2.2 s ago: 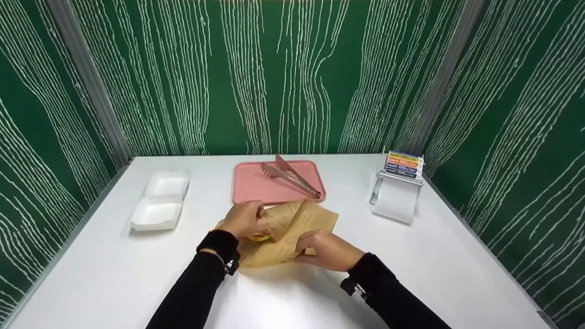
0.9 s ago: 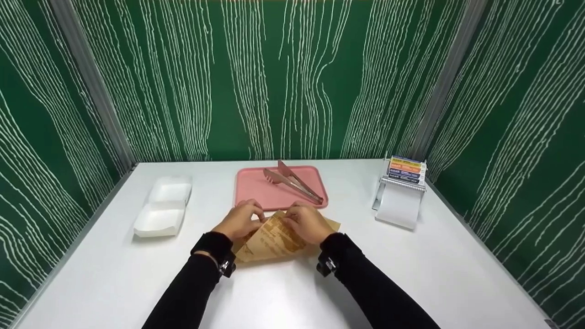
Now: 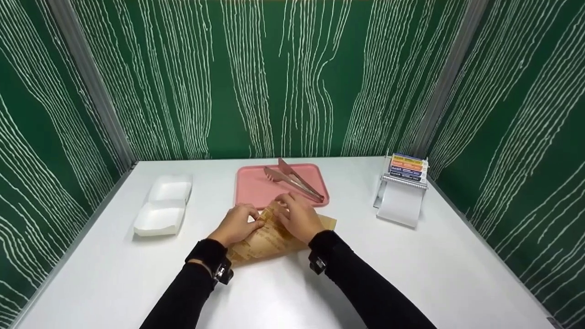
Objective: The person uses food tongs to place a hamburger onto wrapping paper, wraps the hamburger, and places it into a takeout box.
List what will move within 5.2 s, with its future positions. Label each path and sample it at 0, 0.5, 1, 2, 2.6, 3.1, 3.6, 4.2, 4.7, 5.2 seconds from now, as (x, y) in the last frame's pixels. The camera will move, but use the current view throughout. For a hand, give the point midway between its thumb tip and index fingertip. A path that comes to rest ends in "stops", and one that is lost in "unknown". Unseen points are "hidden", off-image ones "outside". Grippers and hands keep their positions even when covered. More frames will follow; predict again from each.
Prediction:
left hand: (273, 223) (270, 222) (275, 223) (270, 219) (272, 222) (272, 223) (288, 231) (286, 236) (286, 238) (286, 230)
right hand: (287, 208) (273, 238) (275, 239) (277, 238) (283, 237) (280, 234) (282, 235) (289, 232) (284, 235) (282, 234)

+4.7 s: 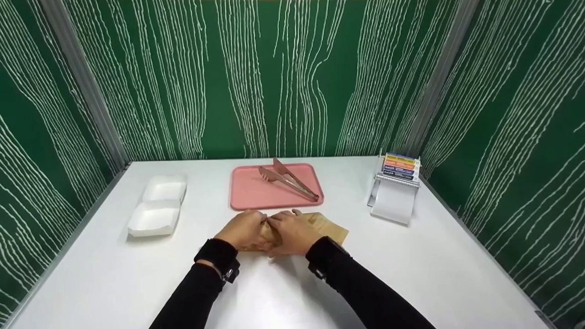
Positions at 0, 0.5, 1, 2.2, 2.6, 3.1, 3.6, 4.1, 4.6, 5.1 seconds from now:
brown wrapping paper: (272, 234) (272, 234) (272, 233) (284, 233) (286, 232) stops
right hand: (279, 234) (277, 233) (280, 231) (343, 227) (343, 224) (338, 222) (332, 219) (333, 212) (323, 200) (312, 196)

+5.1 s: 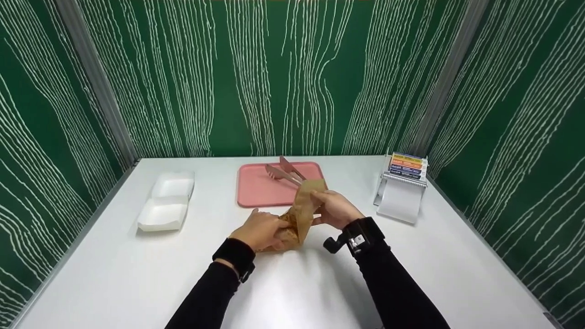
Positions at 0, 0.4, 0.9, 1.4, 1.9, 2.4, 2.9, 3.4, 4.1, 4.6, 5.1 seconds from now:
brown wrapping paper: (293, 226) (293, 226) (288, 229) (286, 229) (282, 230) (275, 230) (272, 223) (270, 223) (270, 224) (271, 226) (277, 230)
left hand: (298, 238) (297, 227) (300, 221) (294, 216) (288, 210) (286, 200) (276, 206) (270, 212) (267, 209) (263, 212) unknown
right hand: (319, 194) (315, 193) (303, 201) (299, 200) (297, 211) (295, 211) (293, 213) (294, 218) (293, 224) (294, 227) (293, 230)

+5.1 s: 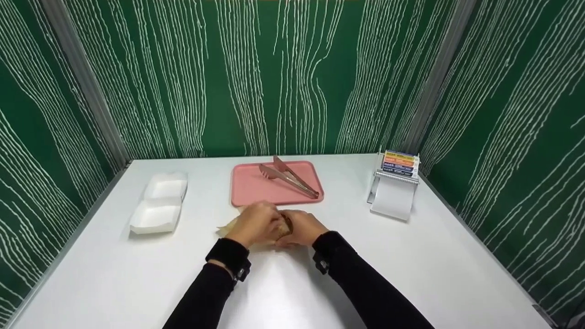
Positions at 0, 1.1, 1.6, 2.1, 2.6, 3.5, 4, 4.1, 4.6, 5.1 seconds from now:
right hand: (287, 229) (308, 213) (312, 211) (312, 213) (313, 209) (315, 235) (308, 242) (308, 243) (309, 240) (305, 247)

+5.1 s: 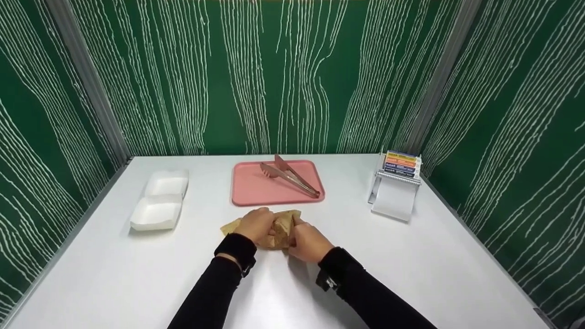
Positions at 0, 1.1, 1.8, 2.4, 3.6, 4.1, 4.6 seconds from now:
right hand: (305, 246) (308, 223) (303, 219) (287, 219) (312, 237) (315, 242) unknown

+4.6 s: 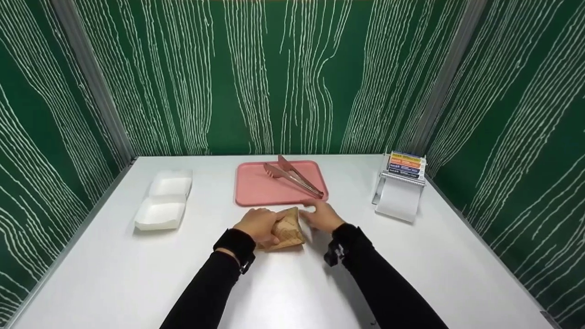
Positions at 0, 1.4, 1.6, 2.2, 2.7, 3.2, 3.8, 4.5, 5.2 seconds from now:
brown wrapping paper: (283, 230) (279, 230) (279, 230) (273, 232) (278, 229) (271, 228) (270, 229) (271, 228) (275, 227)
left hand: (296, 226) (297, 231) (294, 228) (282, 221) (283, 227) (266, 218) (249, 229) (260, 220) (273, 214)

